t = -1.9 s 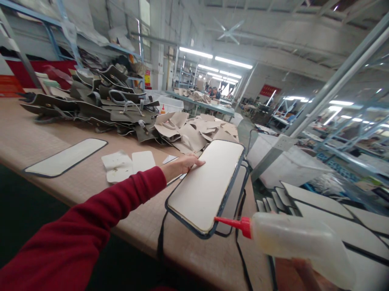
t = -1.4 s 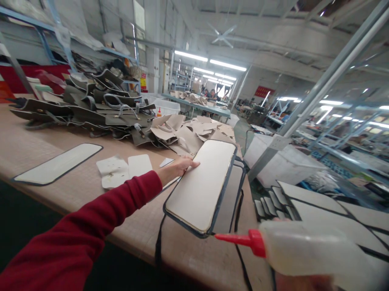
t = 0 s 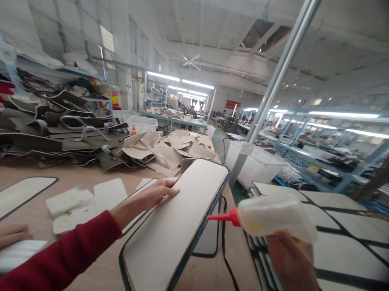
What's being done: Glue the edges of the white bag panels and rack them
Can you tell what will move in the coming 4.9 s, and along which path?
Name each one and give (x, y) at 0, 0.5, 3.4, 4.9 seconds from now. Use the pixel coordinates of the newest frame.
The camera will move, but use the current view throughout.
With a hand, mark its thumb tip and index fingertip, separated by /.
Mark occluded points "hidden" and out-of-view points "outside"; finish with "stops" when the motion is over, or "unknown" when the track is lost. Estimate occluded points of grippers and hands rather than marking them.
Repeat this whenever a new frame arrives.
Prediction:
white bag panel with dark trim: (176, 224) (178, 218) (226, 216) (226, 215)
glue bottle with red nozzle: (272, 217) (285, 209) hidden (284, 205)
left hand: (182, 194)/(188, 188) (183, 194)/(189, 189) (221, 199)/(222, 193) (228, 196)/(222, 189)
right hand: (273, 222)/(277, 205) (290, 214)/(287, 201) unknown

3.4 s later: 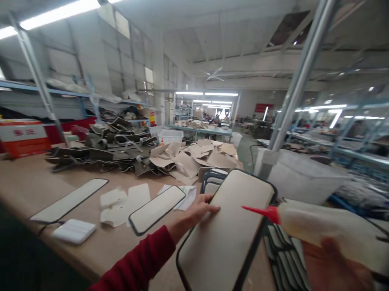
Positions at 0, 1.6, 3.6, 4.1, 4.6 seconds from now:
white bag panel with dark trim: (226, 230) (226, 229) hidden hidden (158, 184)

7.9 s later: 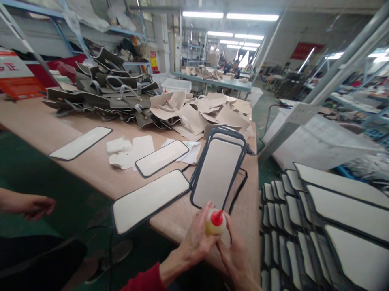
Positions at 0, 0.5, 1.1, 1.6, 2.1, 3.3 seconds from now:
glue bottle with red nozzle: (216, 224) (226, 222) (236, 220) (236, 224) stops
left hand: (217, 236)/(210, 202) (224, 233)/(221, 206) (236, 231)/(228, 205) (234, 235)/(221, 205) (215, 232)/(216, 214) (225, 226)/(229, 218)

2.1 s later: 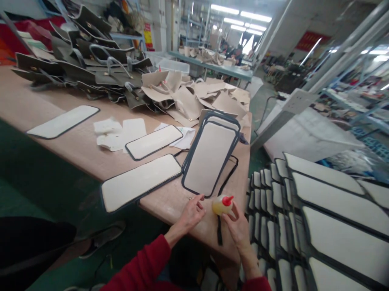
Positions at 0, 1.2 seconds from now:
left hand: (204, 212)/(206, 197) (214, 207)/(218, 200)

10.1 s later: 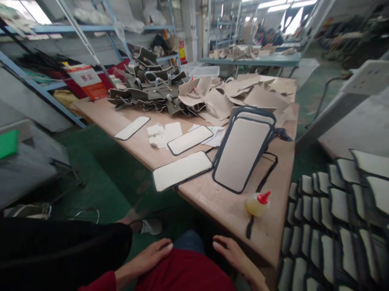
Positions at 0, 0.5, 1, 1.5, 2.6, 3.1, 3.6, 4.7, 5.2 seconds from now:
white bag panel with dark trim: (182, 170) (182, 170) (182, 170) (182, 170) (182, 170) (182, 170) (178, 174) (179, 174) (174, 177)
left hand: (173, 249)/(172, 246) (173, 231)/(174, 224) (161, 161)/(167, 161) (151, 233)/(157, 230) (155, 190)/(159, 187) (154, 180)/(157, 178) (173, 165)/(173, 159) (171, 160)/(174, 158) (161, 155)/(166, 154)
right hand: (213, 246)/(211, 241) (206, 244)/(211, 230) (189, 209)/(189, 209) (185, 267)/(184, 275) (170, 230)/(168, 233) (179, 220)/(174, 224) (165, 189)/(170, 192) (162, 186)/(165, 189) (165, 186)/(170, 185)

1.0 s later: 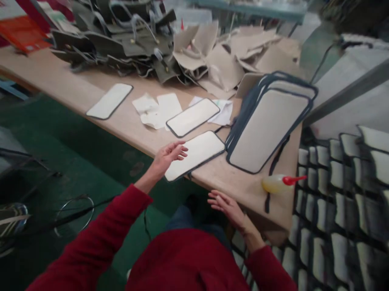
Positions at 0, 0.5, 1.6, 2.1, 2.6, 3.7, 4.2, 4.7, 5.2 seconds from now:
white bag panel with dark trim: (196, 154) (196, 154) (196, 154) (196, 154) (188, 159) (190, 159) (187, 163) (196, 146) (211, 135)
left hand: (182, 150)/(185, 148) (175, 225)/(178, 218) (171, 182)/(172, 176) (167, 170)/(168, 166) (184, 149)/(181, 142) (180, 143)/(181, 140) (171, 139)/(173, 137) (175, 120)/(188, 122) (204, 123)/(209, 114)
right hand: (218, 199)/(210, 195) (218, 249)/(214, 252) (203, 223)/(197, 224) (212, 213)/(204, 215) (182, 179)/(183, 179) (179, 176)/(179, 177) (184, 177)/(185, 173) (200, 172)/(197, 162) (257, 198)/(254, 184)

